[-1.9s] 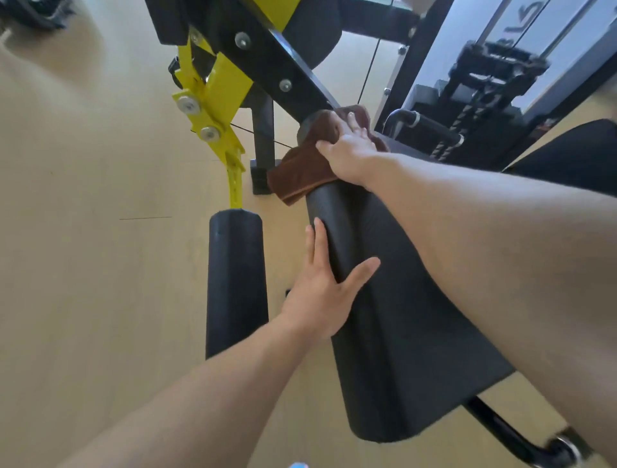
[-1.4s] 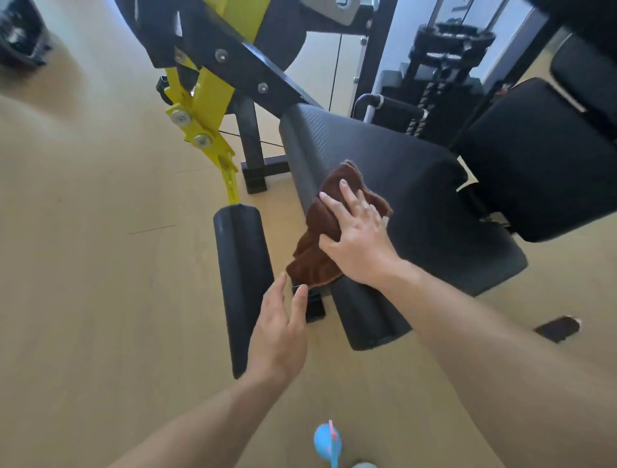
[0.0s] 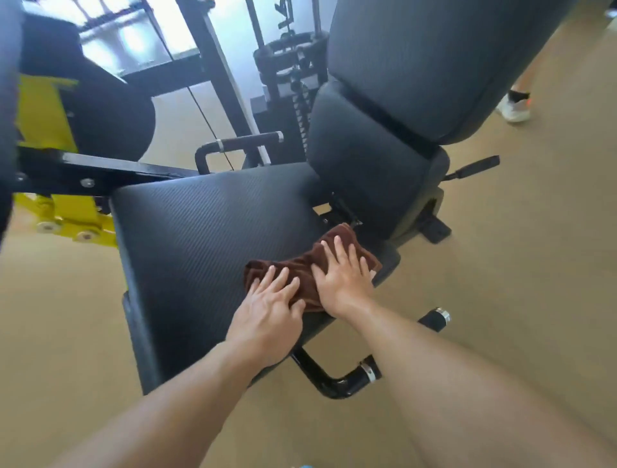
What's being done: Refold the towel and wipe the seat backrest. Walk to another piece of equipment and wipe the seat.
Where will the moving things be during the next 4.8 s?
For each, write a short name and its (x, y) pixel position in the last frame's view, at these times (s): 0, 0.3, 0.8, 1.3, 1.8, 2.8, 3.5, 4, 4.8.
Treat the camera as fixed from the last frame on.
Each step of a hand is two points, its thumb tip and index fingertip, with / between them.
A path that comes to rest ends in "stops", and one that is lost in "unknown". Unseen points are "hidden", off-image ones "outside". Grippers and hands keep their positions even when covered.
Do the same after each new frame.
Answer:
brown towel: (308, 268) (344, 256) (330, 255) (181, 255) (272, 167) (189, 246) (448, 297) outside hidden
left hand: (301, 288)/(298, 262) (340, 269)/(340, 249) (329, 272)/(327, 258) (198, 287)/(173, 270) (270, 171)/(265, 164) (203, 266)/(193, 259) (455, 310)/(450, 296) outside unknown
right hand: (314, 260)/(324, 238) (345, 256)/(349, 236) (336, 260)/(338, 236) (188, 264)/(161, 249) (278, 176)/(274, 156) (207, 242)/(173, 232) (440, 286)/(424, 292) unknown

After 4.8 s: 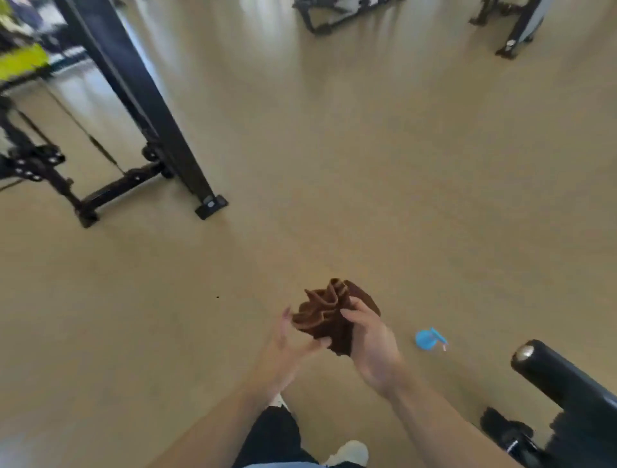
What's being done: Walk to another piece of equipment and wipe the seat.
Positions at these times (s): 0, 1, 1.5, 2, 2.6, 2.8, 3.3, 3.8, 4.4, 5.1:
brown towel: (333, 314) outside outside outside outside outside outside outside outside outside
left hand: (333, 339)/(307, 309) outside outside outside outside outside outside outside outside outside
right hand: (341, 315)/(330, 308) (15, 243)/(17, 265) outside outside outside outside outside outside outside outside

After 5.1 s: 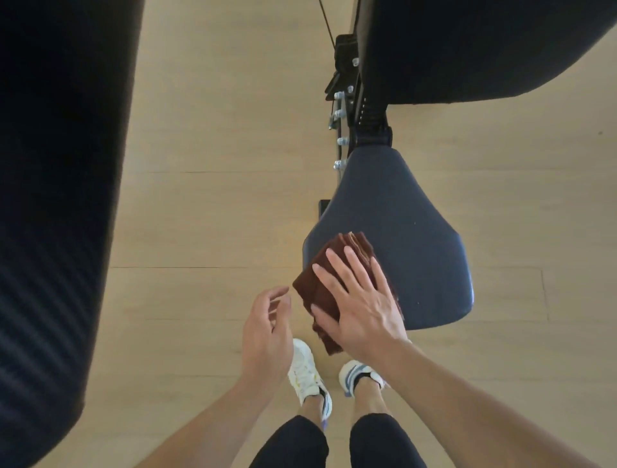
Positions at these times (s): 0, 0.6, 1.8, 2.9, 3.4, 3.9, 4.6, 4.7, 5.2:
brown towel: (333, 285) (319, 250) (342, 185) (350, 223) (348, 178) (395, 202) (330, 187) (393, 198) (378, 208)
left hand: (283, 296)/(288, 289) (256, 256)/(269, 255) (296, 261)/(282, 251) (304, 253)/(293, 253) (314, 258)/(294, 239) (327, 253)/(329, 233) (325, 256)/(326, 246) (326, 257)/(330, 242) (326, 256)/(330, 237)
right hand: (316, 303)/(319, 266) (285, 285)/(293, 277) (307, 185)/(327, 191) (356, 218)/(390, 193) (373, 170)/(381, 166) (431, 191)/(440, 184) (404, 154)/(414, 138) (459, 163)/(468, 148) (388, 190)/(428, 184)

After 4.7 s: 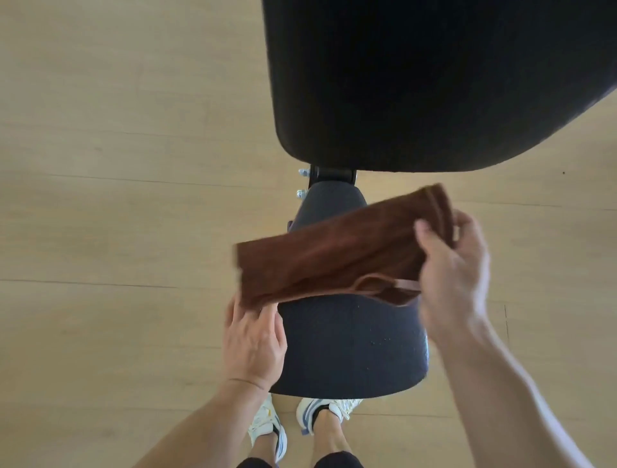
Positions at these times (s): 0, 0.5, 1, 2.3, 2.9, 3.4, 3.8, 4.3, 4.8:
brown towel: (342, 253) (333, 252) (315, 205) (320, 258) (296, 349) (371, 361) (367, 346) (368, 267) (322, 206)
left hand: (269, 309)/(276, 290) (269, 307)/(277, 284) (266, 308)/(276, 286) (259, 311)/(257, 272) (190, 353)/(185, 329) (325, 324)/(311, 288) (317, 323)/(311, 288) (317, 326)/(313, 290) (313, 326)/(312, 291)
right hand: (414, 222)/(424, 207) (344, 236)/(388, 228) (320, 179)/(346, 170) (308, 235)/(325, 199) (268, 367)/(244, 336) (407, 351)/(444, 321) (399, 335)/(432, 324) (392, 232)/(399, 243) (288, 201)/(292, 185)

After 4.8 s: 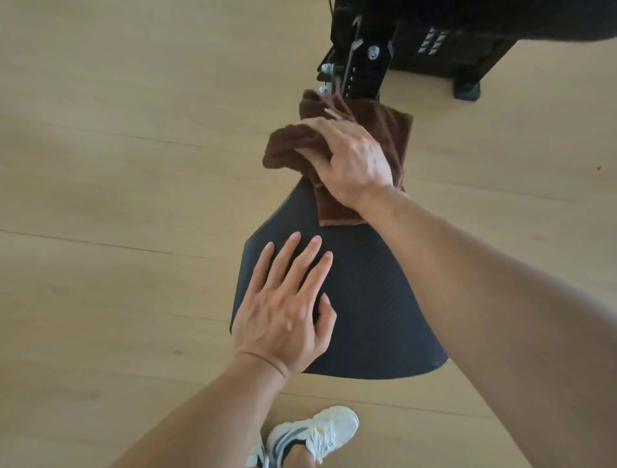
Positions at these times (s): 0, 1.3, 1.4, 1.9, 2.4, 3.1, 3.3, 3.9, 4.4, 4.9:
brown towel: (342, 154) (278, 290) (292, 295) (393, 312) (377, 202) (291, 190) (281, 211) (279, 315) (400, 327) (399, 267)
left hand: (320, 292)/(323, 252) (175, 345)/(166, 312) (205, 310)/(197, 275) (297, 256)/(262, 217) (296, 259)/(266, 221) (268, 271)/(223, 221) (255, 271)/(210, 222) (173, 303)/(157, 263) (296, 265)/(284, 217) (301, 273)/(285, 227)
right hand: (303, 142)/(308, 127) (223, 326)/(223, 290) (253, 332)/(253, 290) (393, 311)/(405, 279) (408, 170)/(410, 187) (241, 187)/(267, 194) (223, 208)/(251, 213) (236, 382)/(225, 340) (398, 336)/(417, 301) (438, 239)/(439, 247)

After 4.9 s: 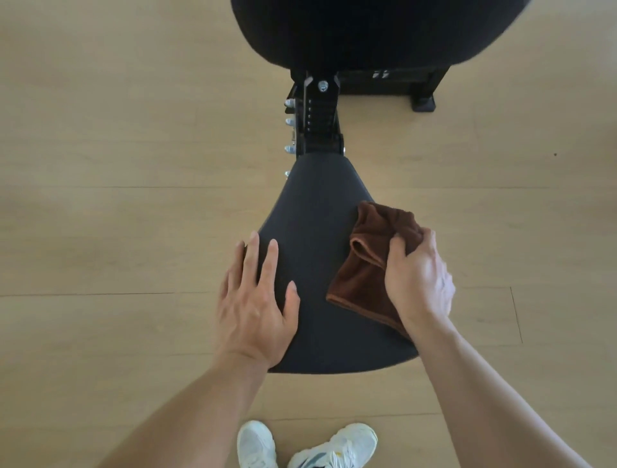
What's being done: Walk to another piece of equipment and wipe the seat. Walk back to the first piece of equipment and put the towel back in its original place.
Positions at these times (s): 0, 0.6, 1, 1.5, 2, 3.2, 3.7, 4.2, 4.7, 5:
brown towel: (376, 265) (304, 179) (282, 208) (272, 304) (402, 340) hidden hidden hidden hidden hidden
left hand: (288, 283)/(268, 245) (279, 288)/(254, 242) (250, 273)/(210, 248) (191, 397)/(197, 393) outside unknown
right hand: (404, 234)/(408, 241) (276, 167)/(280, 152) (231, 205)/(259, 219) (230, 359)/(219, 320) (412, 346)/(437, 306) unknown

